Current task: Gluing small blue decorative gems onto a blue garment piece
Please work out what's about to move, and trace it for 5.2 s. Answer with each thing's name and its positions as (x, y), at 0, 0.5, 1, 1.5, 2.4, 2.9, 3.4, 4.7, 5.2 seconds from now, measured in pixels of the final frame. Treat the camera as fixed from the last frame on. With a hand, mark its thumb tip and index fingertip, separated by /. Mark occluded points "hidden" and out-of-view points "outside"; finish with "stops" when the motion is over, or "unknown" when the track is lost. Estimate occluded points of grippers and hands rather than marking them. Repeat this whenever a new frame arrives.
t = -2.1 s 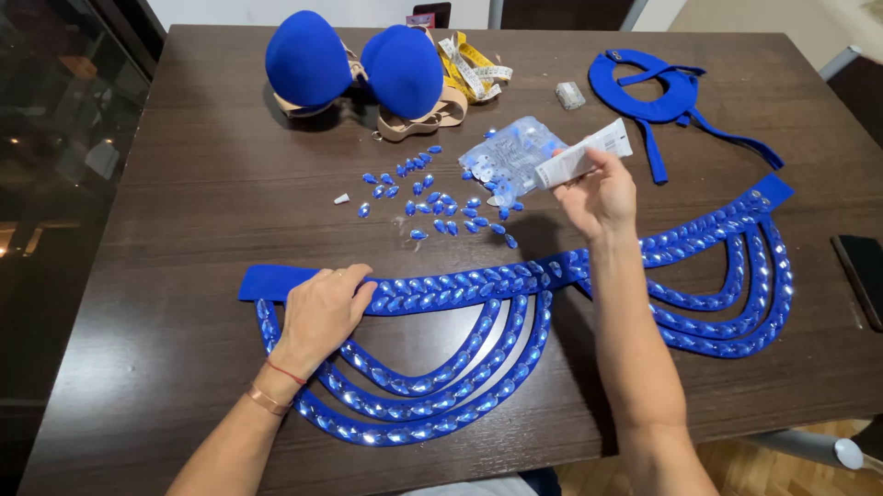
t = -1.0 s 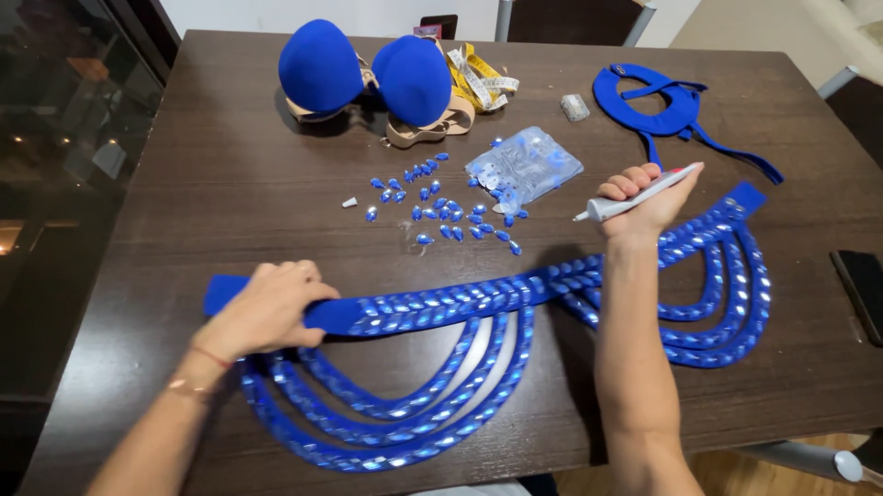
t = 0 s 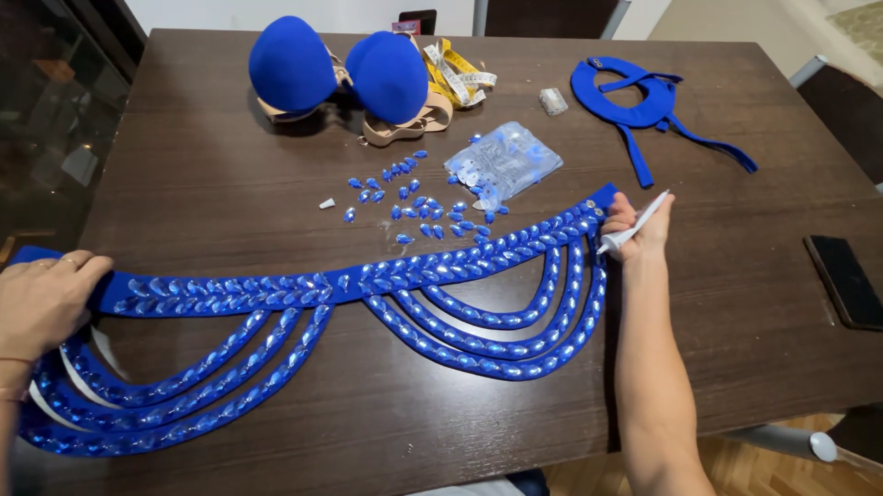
blue jeweled belt with loops: (346, 284) (345, 284) (353, 284) (445, 280) (602, 257) (589, 265) stops
glue tube: (636, 225) (633, 228) (646, 227) (669, 218) (618, 205) (599, 202) (598, 192) (606, 192) (607, 193)
left hand: (79, 307)/(102, 268) (76, 314)/(101, 270) (99, 319)/(119, 287) (221, 338)/(231, 297) (434, 324)/(438, 281) (410, 325)/(418, 284) (393, 305)/(392, 302) (416, 288)/(419, 281) (418, 285)/(417, 282)
right hand: (676, 192)/(618, 194) (669, 190)/(604, 201) (681, 191)/(610, 204) (712, 174)/(636, 181) (655, 145)/(580, 158) (643, 154)/(590, 167) (645, 148)/(602, 162) (652, 152)/(609, 160) (655, 152)/(610, 160)

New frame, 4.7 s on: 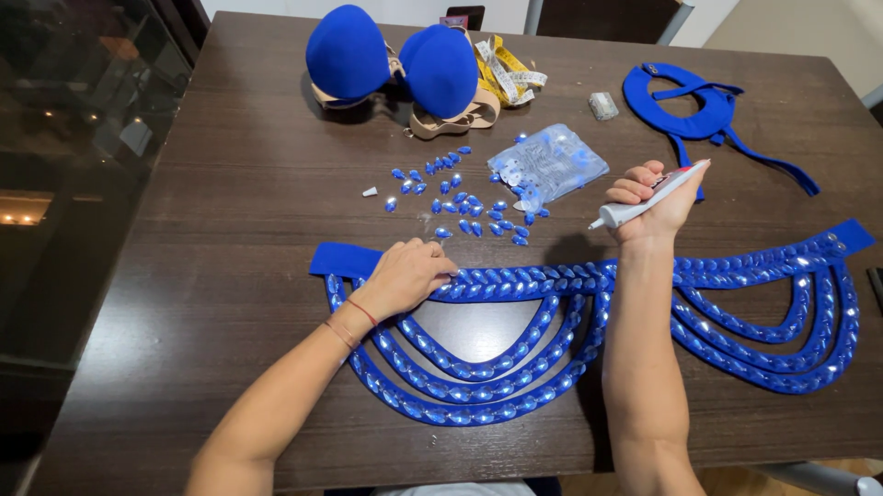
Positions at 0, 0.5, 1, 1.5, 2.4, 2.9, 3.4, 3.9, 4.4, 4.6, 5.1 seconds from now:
left hand: (447, 280)/(450, 273) (448, 277)/(448, 274) (455, 298)/(452, 291) (446, 297)/(445, 278) (444, 293)/(443, 289) (426, 301)/(436, 288) (449, 198)/(446, 189) (502, 187)/(497, 183) (526, 183)/(525, 182) (523, 190)/(525, 192) (480, 181)/(485, 172)

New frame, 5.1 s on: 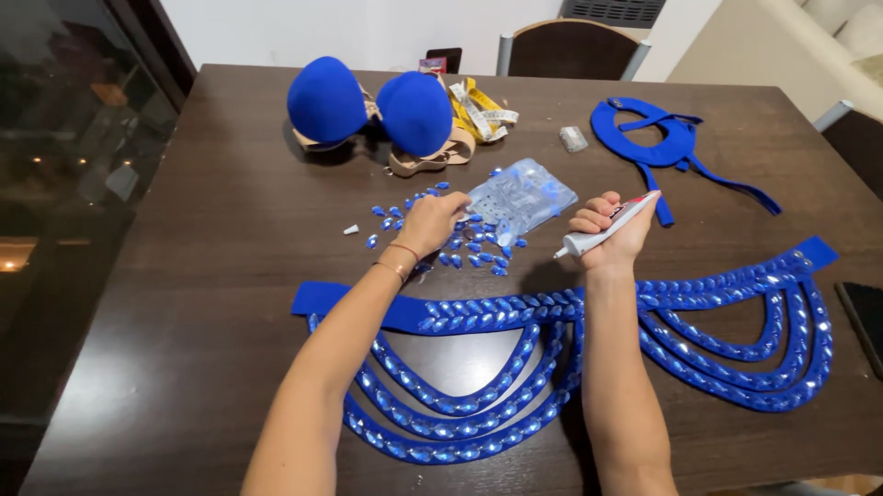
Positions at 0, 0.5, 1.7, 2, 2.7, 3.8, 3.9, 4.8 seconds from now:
glue tube: (608, 227) (543, 234) (558, 235) (553, 239) (549, 242) (552, 241) (550, 239) (619, 215)
left hand: (461, 213)/(466, 204) (445, 233)/(438, 225) (485, 269)/(485, 252) (484, 270)/(486, 254) (482, 267)/(482, 251) (476, 265)/(477, 250) (476, 263)/(477, 248) (423, 316)/(420, 309)
right hand: (658, 190)/(614, 197) (592, 195)/(553, 215) (614, 197)/(573, 221) (611, 199)/(566, 227) (615, 200)/(560, 229) (618, 199)/(565, 228) (616, 200)/(562, 228) (662, 202)/(633, 207)

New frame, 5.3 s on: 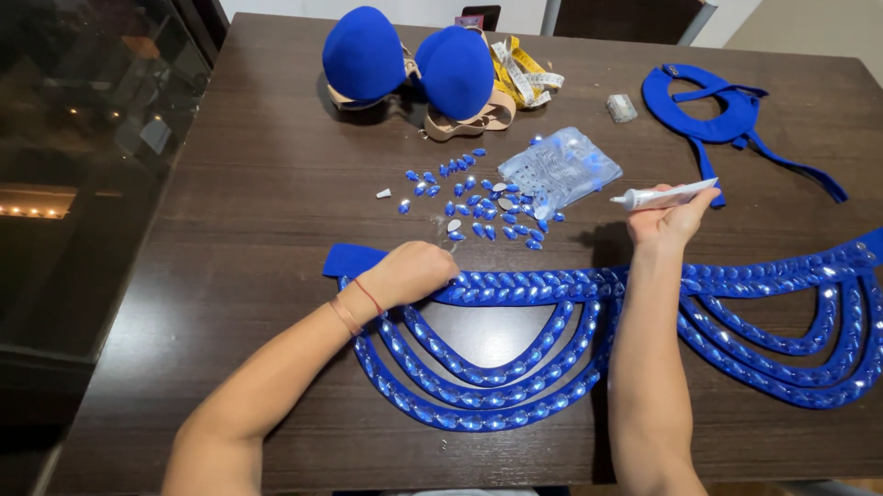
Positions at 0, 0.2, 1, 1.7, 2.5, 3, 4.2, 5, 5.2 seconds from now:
glue tube: (666, 197) (666, 195) (667, 198) (668, 199) (670, 201) (643, 196) (608, 221) (600, 231) (600, 232)
left hand: (444, 278)/(441, 279) (449, 281)/(443, 280) (442, 285)/(448, 268) (451, 278)/(445, 283) (512, 200)/(509, 207) (520, 191)/(529, 187) (506, 254)/(483, 208) (512, 260)/(488, 225) (511, 257)/(485, 224)
right hand: (715, 187)/(683, 191) (712, 184)/(681, 190) (715, 185)/(681, 194) (715, 188)/(680, 196) (713, 191)/(682, 197) (691, 174)/(657, 186) (678, 187)/(621, 206) (683, 194)/(614, 212) (682, 193)/(612, 215)

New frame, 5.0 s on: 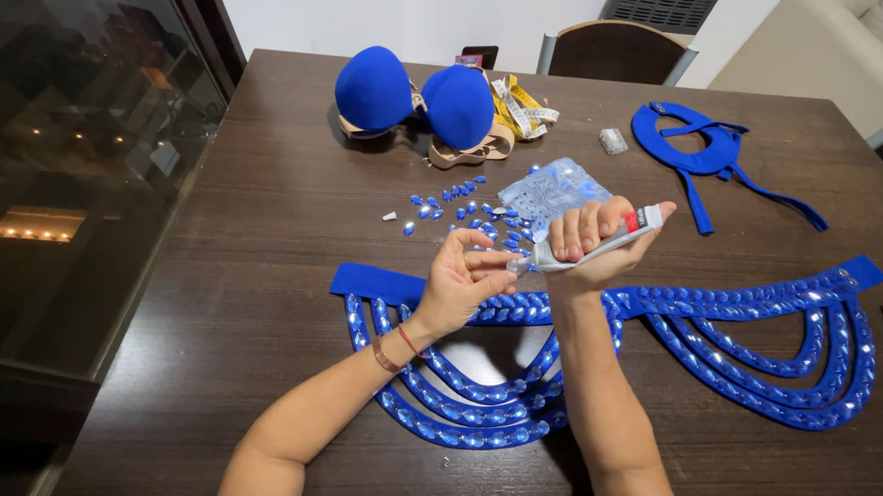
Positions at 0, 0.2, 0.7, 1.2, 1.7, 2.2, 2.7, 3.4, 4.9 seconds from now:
glue tube: (595, 248) (594, 249) (595, 248) (606, 237) (519, 232) (517, 232) (516, 251) (591, 228) (675, 226)
blue teardrop gem: (515, 266) (512, 264) (510, 262) (498, 265) (463, 235) (469, 238) (479, 247) hidden hidden
left hand: (512, 276)/(490, 244) (511, 274)/(487, 243) (510, 270)/(489, 242) (499, 270)/(489, 249) (462, 237)/(450, 226) (471, 241)/(464, 232) (470, 256)/(475, 253) (443, 313)/(435, 304) (416, 262)/(421, 261)
right hand: (669, 215)/(607, 230) (668, 214)/(605, 233) (668, 213)/(605, 232) (662, 199)/(619, 216) (472, 247)/(496, 224) (469, 244)/(498, 226) (478, 247)/(504, 250) (572, 188)/(580, 198) (714, 176)/(675, 198)

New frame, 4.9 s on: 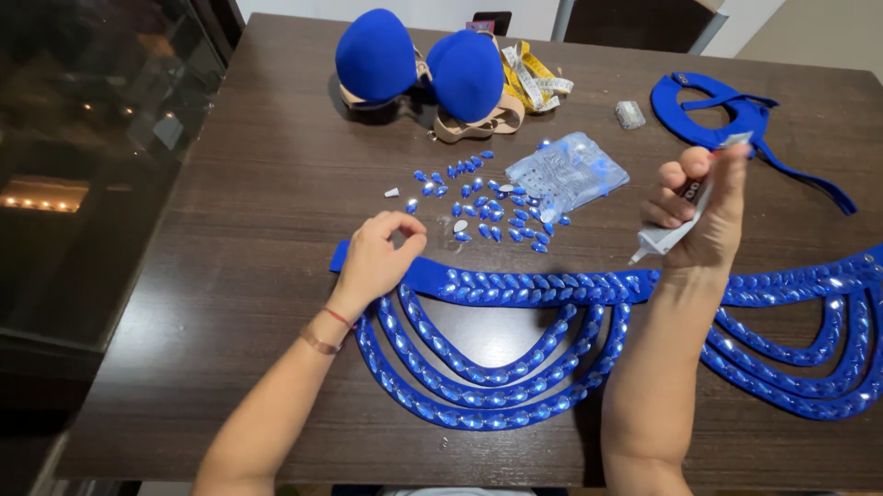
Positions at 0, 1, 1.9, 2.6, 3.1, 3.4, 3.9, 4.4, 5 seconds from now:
glue tube: (694, 204) (705, 203) (568, 209) (645, 224) (620, 229) (618, 229) (620, 227) (627, 222) (534, 203)
blue teardrop gem: hidden hidden (519, 170) (515, 235) (526, 242) (524, 241) (524, 245) (511, 233) (479, 213)
left hand: (418, 238)/(423, 237) (521, 174)/(523, 180) (516, 173)/(516, 160) (516, 242)/(511, 221) (526, 253)/(521, 233) (525, 251)/(522, 231) (524, 253)/(520, 232) (512, 241)/(507, 221) (486, 220)/(477, 202)
right hand: (741, 149)/(696, 173) (775, 169)/(721, 183) (601, 142)/(518, 166) (728, 193)/(666, 216) (705, 200)/(637, 220) (705, 195)/(633, 221) (707, 194)/(635, 219) (699, 190)/(643, 212) (478, 230)/(501, 183)

